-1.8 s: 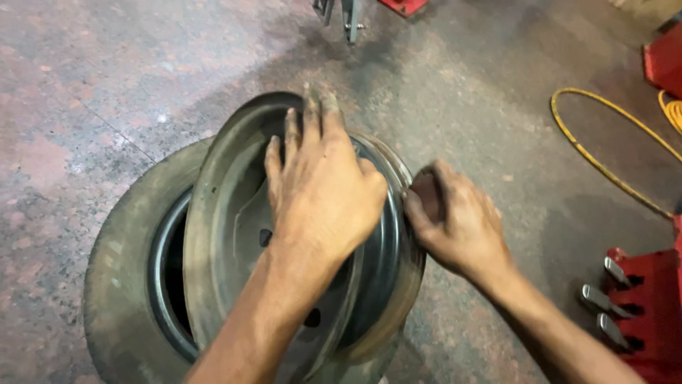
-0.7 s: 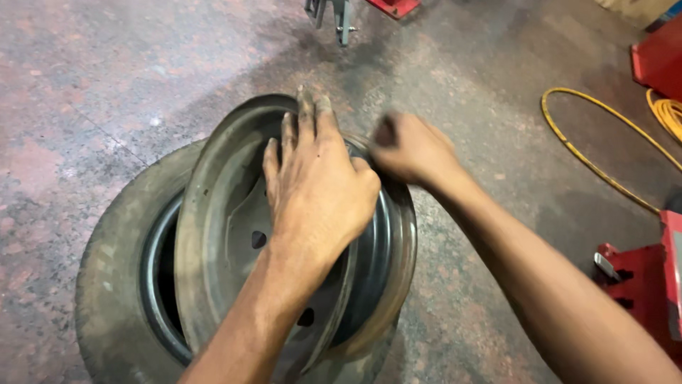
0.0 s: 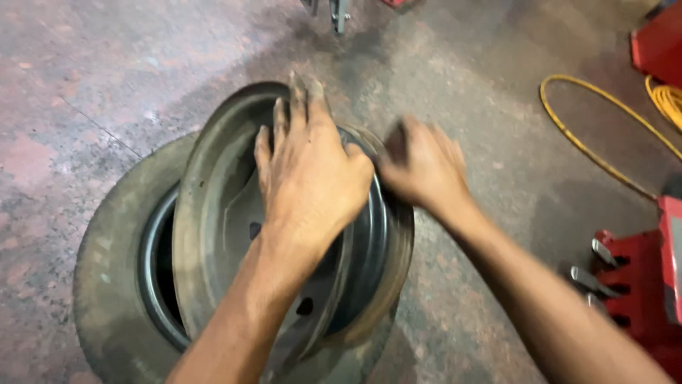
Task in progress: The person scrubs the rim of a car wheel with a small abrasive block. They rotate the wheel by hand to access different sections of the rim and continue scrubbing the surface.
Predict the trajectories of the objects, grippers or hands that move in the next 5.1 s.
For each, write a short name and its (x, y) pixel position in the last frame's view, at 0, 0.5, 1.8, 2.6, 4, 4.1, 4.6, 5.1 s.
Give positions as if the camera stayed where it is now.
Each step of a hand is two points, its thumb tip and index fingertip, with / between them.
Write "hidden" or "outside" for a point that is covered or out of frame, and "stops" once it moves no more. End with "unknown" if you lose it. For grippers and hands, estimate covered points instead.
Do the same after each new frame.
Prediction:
brown abrasive block: (395, 145) (406, 168) (398, 148) (414, 184) (399, 160) (370, 123) (395, 144) (379, 150)
left hand: (345, 147)/(303, 81) (345, 144)/(304, 77) (347, 148)/(307, 86) (347, 147)/(310, 83) (347, 146)/(310, 83) (348, 150)/(310, 86) (347, 152)/(307, 89) (353, 132)/(315, 88)
right hand: (385, 155)/(395, 146) (396, 175)/(406, 162) (387, 156)/(399, 149) (397, 187)/(408, 175) (387, 166)/(398, 157) (364, 136)/(378, 130) (382, 153)/(389, 145) (358, 158)/(367, 146)

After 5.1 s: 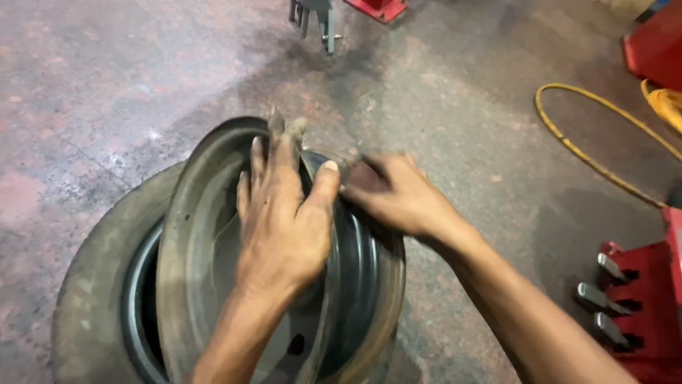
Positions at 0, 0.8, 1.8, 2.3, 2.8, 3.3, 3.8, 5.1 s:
steel wheel rim: (277, 267) (269, 270) (279, 270) (277, 253) (276, 269) (267, 269) (257, 264) (264, 264)
brown abrasive block: (365, 176) (320, 143) (416, 257) (445, 227) (398, 177) (400, 206) (377, 166) (334, 134)
left hand: (331, 167)/(294, 122) (327, 177)/(293, 134) (340, 164)/(310, 132) (326, 327)/(289, 294) (343, 263)/(312, 250) (330, 184)/(294, 126) (334, 192)/(287, 119) (337, 195)/(283, 124)
right hand: (344, 185)/(353, 171) (317, 162)/(326, 139) (395, 242)/(409, 234) (441, 205)/(447, 202) (413, 142)/(408, 143) (378, 203)/(389, 202) (360, 182)/(376, 171) (315, 147)/(320, 129)

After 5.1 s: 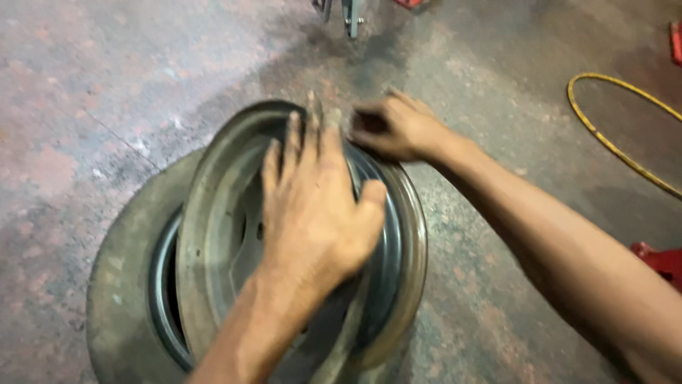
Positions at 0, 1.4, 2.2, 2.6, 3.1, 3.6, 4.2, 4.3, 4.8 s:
steel wheel rim: (298, 251) (303, 247) (303, 255) (303, 249) (306, 257) (309, 262) (299, 256) (301, 261) (304, 260)
brown abrasive block: (368, 123) (409, 161) (413, 179) (409, 157) (371, 133) (405, 156) (436, 229) (424, 192) (420, 172)
left hand: (373, 184)/(321, 110) (386, 189)/(334, 113) (384, 186)/(331, 114) (383, 187)/(334, 116) (387, 194)/(337, 121) (383, 186)/(336, 118) (387, 185)/(338, 114) (390, 186)/(341, 117) (391, 185)/(342, 119)
right hand: (347, 136)/(353, 118) (391, 158)/(411, 150) (399, 184)/(410, 171) (391, 167)/(398, 152) (364, 145)/(371, 133) (398, 166)/(408, 155) (417, 219)/(435, 212) (407, 187)/(424, 171) (409, 176)/(425, 172)

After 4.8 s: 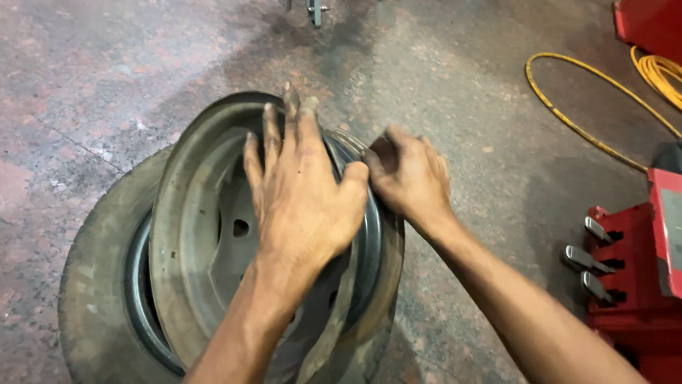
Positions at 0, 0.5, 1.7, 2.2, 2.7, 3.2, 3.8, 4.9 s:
steel wheel rim: (275, 245) (282, 240) (277, 247) (281, 238) (279, 243) (270, 232) (271, 225) (265, 248)
brown abrasive block: (384, 153) (369, 129) (382, 156) (373, 132) (416, 247) (448, 198) (398, 100) (389, 168)
left hand: (354, 166)/(301, 103) (358, 171)/(302, 104) (354, 168)/(302, 104) (361, 171)/(303, 102) (362, 165)/(304, 97) (358, 257)/(307, 183) (342, 187)/(319, 200) (313, 146)/(283, 82)
right hand: (373, 158)/(388, 153) (357, 140)/(366, 126) (370, 159)/(382, 138) (362, 141)/(371, 128) (393, 220)/(408, 218) (448, 176)/(443, 181) (433, 86)/(428, 78) (369, 168)/(387, 137)

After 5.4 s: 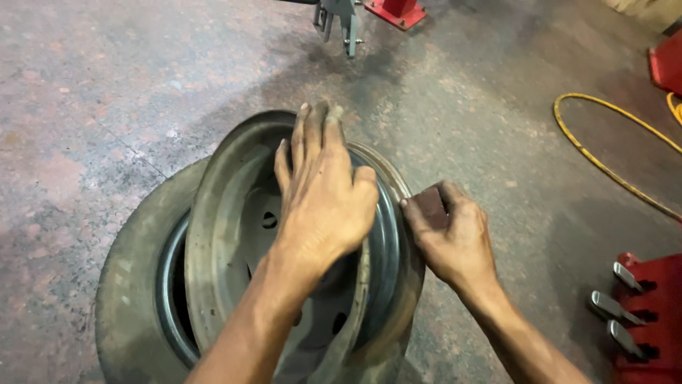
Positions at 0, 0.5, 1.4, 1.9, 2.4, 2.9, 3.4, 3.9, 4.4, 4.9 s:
steel wheel rim: (302, 256) (300, 259) (317, 242) (317, 232) (325, 240) (320, 234) (307, 236) (306, 240) (315, 248) (313, 246)
brown abrasive block: (429, 208) (386, 157) (381, 146) (395, 152) (374, 135) (391, 140) (421, 191) (418, 181) (393, 146) (429, 198)
left hand: (361, 168)/(327, 105) (371, 186)/(314, 121) (374, 195)/(321, 132) (383, 186)/(328, 119) (383, 184)/(329, 118) (379, 178)/(327, 114) (383, 179)/(325, 115) (386, 174)/(328, 111) (391, 176)/(337, 112) (391, 176)/(332, 112)
right hand: (406, 202)/(423, 202) (374, 165)/(383, 144) (365, 165)/(373, 150) (378, 161)/(388, 138) (364, 145)/(373, 138) (374, 148)/(383, 139) (404, 189)/(418, 191) (401, 179)/(414, 175) (382, 150)/(393, 143) (410, 193)/(422, 190)

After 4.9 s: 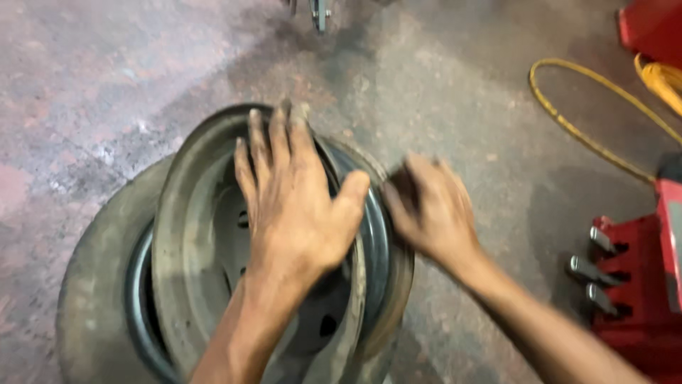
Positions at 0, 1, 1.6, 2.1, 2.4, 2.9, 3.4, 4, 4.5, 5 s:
brown abrasive block: (402, 189) (361, 136) (407, 185) (395, 175) (407, 197) (388, 163) (405, 210) (390, 165) (420, 213) (403, 185)
left hand: (359, 172)/(289, 104) (361, 178)/(294, 110) (363, 174)/(291, 102) (365, 169)/(294, 97) (359, 171)/(287, 103) (363, 172)/(293, 105) (358, 173)/(290, 101) (370, 178)/(301, 110) (378, 173)/(309, 105) (377, 173)/(310, 106)
right hand: (382, 185)/(394, 181) (350, 145)/(360, 135) (383, 181)/(405, 157) (379, 173)/(393, 169) (382, 183)/(396, 179) (377, 171)/(396, 155) (390, 207)/(405, 208) (382, 175)/(395, 169) (399, 199)/(416, 199) (388, 186)/(403, 179)

